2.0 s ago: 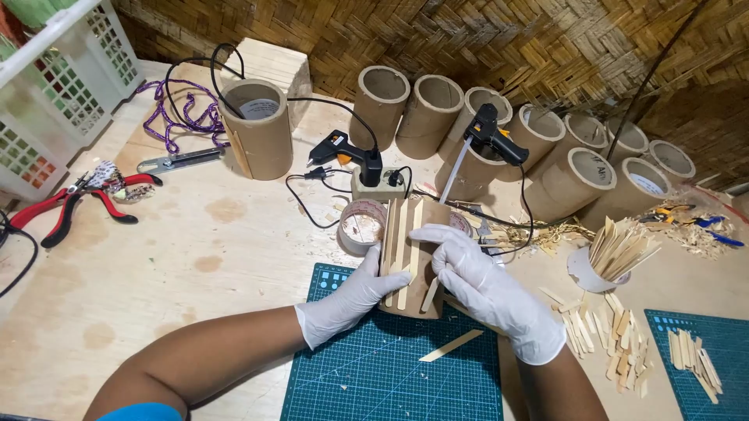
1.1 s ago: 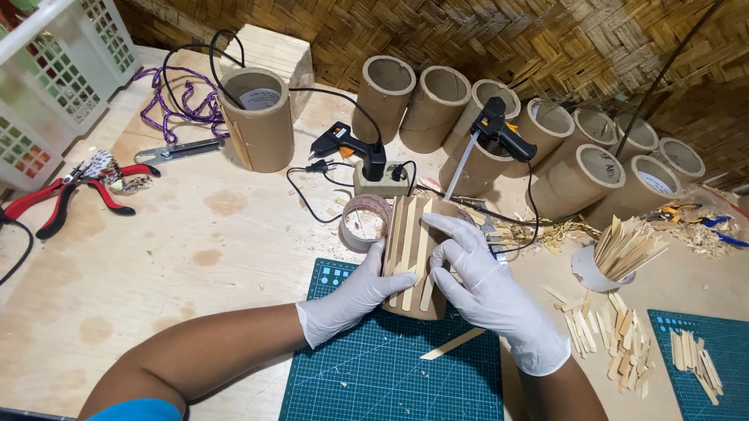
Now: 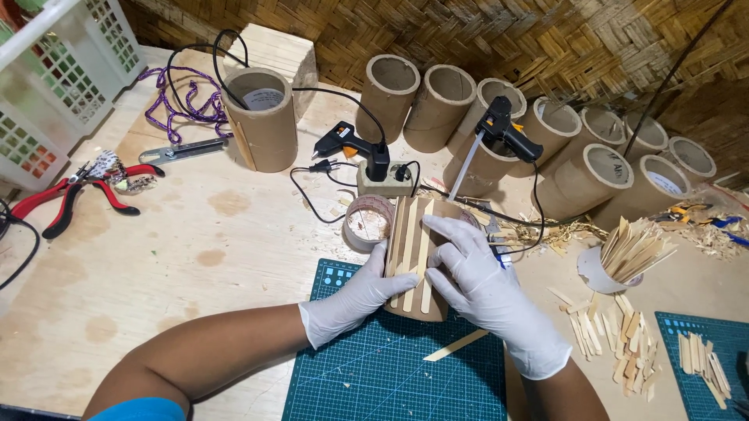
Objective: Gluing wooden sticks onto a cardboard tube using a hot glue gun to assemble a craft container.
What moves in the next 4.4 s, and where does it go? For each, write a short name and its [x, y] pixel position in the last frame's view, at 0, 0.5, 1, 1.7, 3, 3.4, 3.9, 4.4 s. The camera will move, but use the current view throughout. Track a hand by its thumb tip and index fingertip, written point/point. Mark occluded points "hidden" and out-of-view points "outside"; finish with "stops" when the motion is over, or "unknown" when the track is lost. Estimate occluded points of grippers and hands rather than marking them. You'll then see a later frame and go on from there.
left hand: [429, 283]/[410, 244] [429, 281]/[410, 238] [419, 276]/[410, 235] [417, 275]/[407, 233] [417, 275]/[408, 233] [422, 299]/[403, 236] [416, 292]/[408, 241] [415, 291]/[406, 240]
right hand: [428, 270]/[436, 265] [446, 296]/[432, 273] [429, 335]/[425, 305] [428, 317]/[426, 308] [430, 316]/[428, 310] [431, 320]/[428, 320] [433, 322]/[433, 314] [433, 322]/[433, 313]

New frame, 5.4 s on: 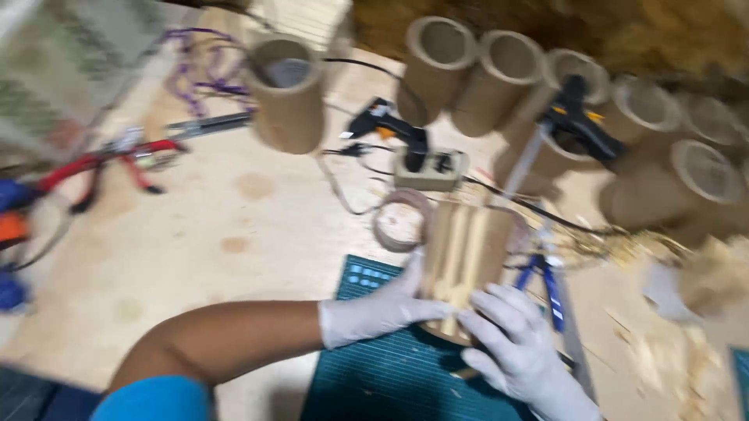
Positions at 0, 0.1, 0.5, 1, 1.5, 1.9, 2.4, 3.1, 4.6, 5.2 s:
short wooden stick piece: [470, 319] [470, 320] [470, 322] [469, 317] [466, 317] [466, 317] [465, 318] [465, 317] [455, 310] hidden
left hand: [454, 310]/[448, 246] [457, 312]/[447, 239] [462, 309]/[452, 239] [468, 323]/[444, 240] [467, 315]/[445, 242] [469, 317]/[451, 243] [462, 312]/[451, 240] [460, 311]/[449, 239] [458, 300]/[456, 242] [433, 293]/[432, 241]
right hand: [470, 358]/[465, 315] [475, 356]/[467, 313] [490, 334]/[473, 306] [477, 243]/[471, 216] [480, 241]/[469, 223] [483, 262]/[501, 217] [453, 336]/[482, 292] [455, 334]/[477, 289] [462, 327]/[462, 309] [463, 327]/[462, 306]

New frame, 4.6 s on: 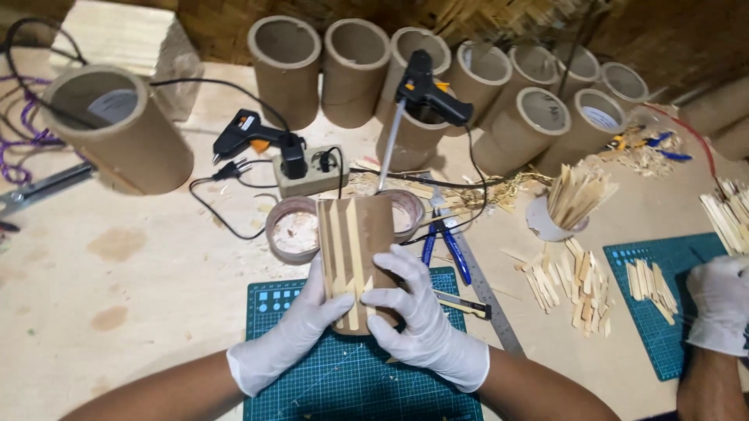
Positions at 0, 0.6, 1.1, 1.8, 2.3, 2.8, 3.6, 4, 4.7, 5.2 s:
cardboard tube decorated with wooden sticks: [357, 264] [355, 256] [368, 259] [394, 321] [374, 312] [359, 285] [367, 285] stops
long wooden stick with angled ends: [417, 374] [417, 374] [417, 374] [417, 374] [417, 374] [417, 374] [417, 374] [417, 374] [410, 375] outside
short wooden stick piece: [370, 299] hidden hidden [395, 325] [351, 320] [332, 298] [339, 278] hidden hidden hidden
left hand: [353, 296]/[349, 236] [346, 291]/[335, 240] [362, 284]/[355, 237] [377, 345]/[357, 254] [332, 349]/[341, 270] [313, 314]/[333, 261] [315, 259]/[313, 252] [281, 313]/[286, 279] outside outside/[391, 391]
right hand: [376, 315]/[368, 299] [374, 315]/[365, 297] [381, 317]/[369, 301] [423, 365]/[423, 262] [398, 331]/[403, 249] [416, 284]/[397, 248] [400, 271]/[390, 259] [503, 286]/[492, 273] [437, 344]/[423, 340] [447, 393]/[420, 390]

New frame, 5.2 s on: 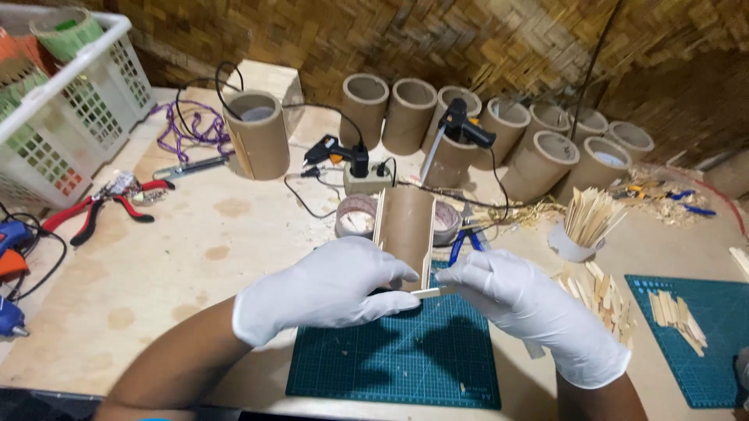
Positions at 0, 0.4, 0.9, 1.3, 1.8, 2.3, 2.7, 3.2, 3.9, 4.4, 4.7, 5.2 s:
long wooden stick with angled ends: [440, 290] [440, 229] [434, 263] [438, 263] [440, 251] [439, 248] [437, 242] [414, 204] [441, 241] [434, 228] [447, 237] [454, 217]
left hand: [416, 307]/[413, 283] [400, 238]/[382, 249] [414, 297]/[436, 304] [419, 308]/[394, 308] [425, 288]/[398, 287] [421, 284]/[396, 287] [419, 282]/[402, 294] [414, 247]/[386, 261] [429, 280]/[407, 286] [423, 273]/[413, 287] [427, 280]/[410, 287] [426, 265]/[414, 278]
right hand: [455, 286]/[435, 276] [485, 236]/[481, 221] [454, 241]/[459, 224] [465, 239]/[467, 227] [466, 226]/[466, 220] [466, 223]/[466, 226] [466, 224]/[464, 227] [452, 232]/[446, 238] [459, 219]/[457, 220] [468, 213]/[463, 210] [469, 210]/[472, 196] [496, 184]/[487, 163]

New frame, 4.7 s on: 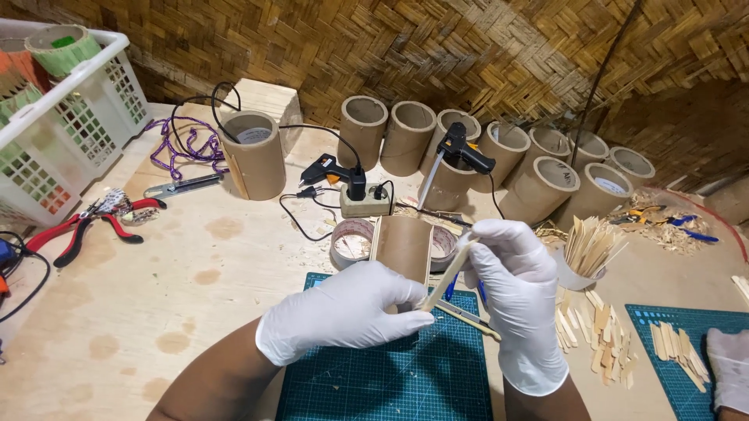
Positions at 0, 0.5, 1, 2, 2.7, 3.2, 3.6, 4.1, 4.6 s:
long wooden stick with angled ends: [449, 275] [457, 256] [390, 182] [410, 194] [426, 195] [427, 208] [429, 213] stops
black hot glue gun with long glue stick: [461, 147] [461, 147] [461, 147] [509, 248] [555, 266] [511, 279] [504, 283] [492, 282] [491, 282]
left hand: [428, 321]/[409, 327] [428, 308]/[414, 322] [377, 239]/[366, 244] [401, 240]/[380, 256] [395, 246]/[389, 267] [407, 256]/[383, 270] [399, 258]/[378, 270] stops
right hand: [472, 247]/[475, 232] [500, 221]/[491, 199] [465, 161]/[474, 146] [511, 285]/[506, 227] [534, 287]/[512, 252] [492, 294]/[487, 281] [487, 292]/[488, 281] [478, 292]/[487, 295] [479, 295]/[485, 292]

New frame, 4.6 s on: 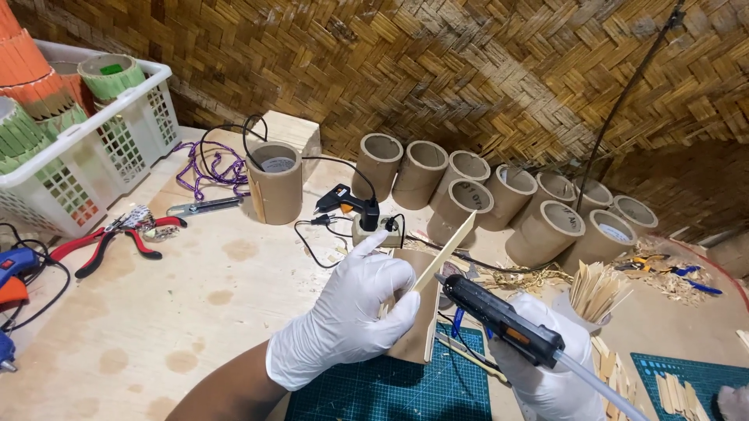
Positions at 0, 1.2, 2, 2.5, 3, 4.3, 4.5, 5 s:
long wooden stick with angled ends: [445, 254] [446, 253] [447, 256] [448, 258] [450, 255] [464, 243] [470, 257] [480, 260]
black hot glue gun with long glue stick: [502, 319] [496, 323] [504, 317] [513, 314] [518, 310] [470, 183] stops
left hand: [409, 290]/[396, 302] [410, 293]/[393, 304] [412, 296]/[398, 306] [415, 297]/[401, 306] [416, 294]/[401, 306] [428, 269]/[422, 288] [432, 275]/[421, 298] [436, 280]/[433, 301]
right hand: [489, 332]/[495, 329] [486, 336]/[501, 344] [487, 328]/[494, 324] [501, 329]/[509, 324] [506, 329]/[513, 329] [484, 209]/[484, 201] [500, 227]/[499, 225] [511, 233]/[516, 233]

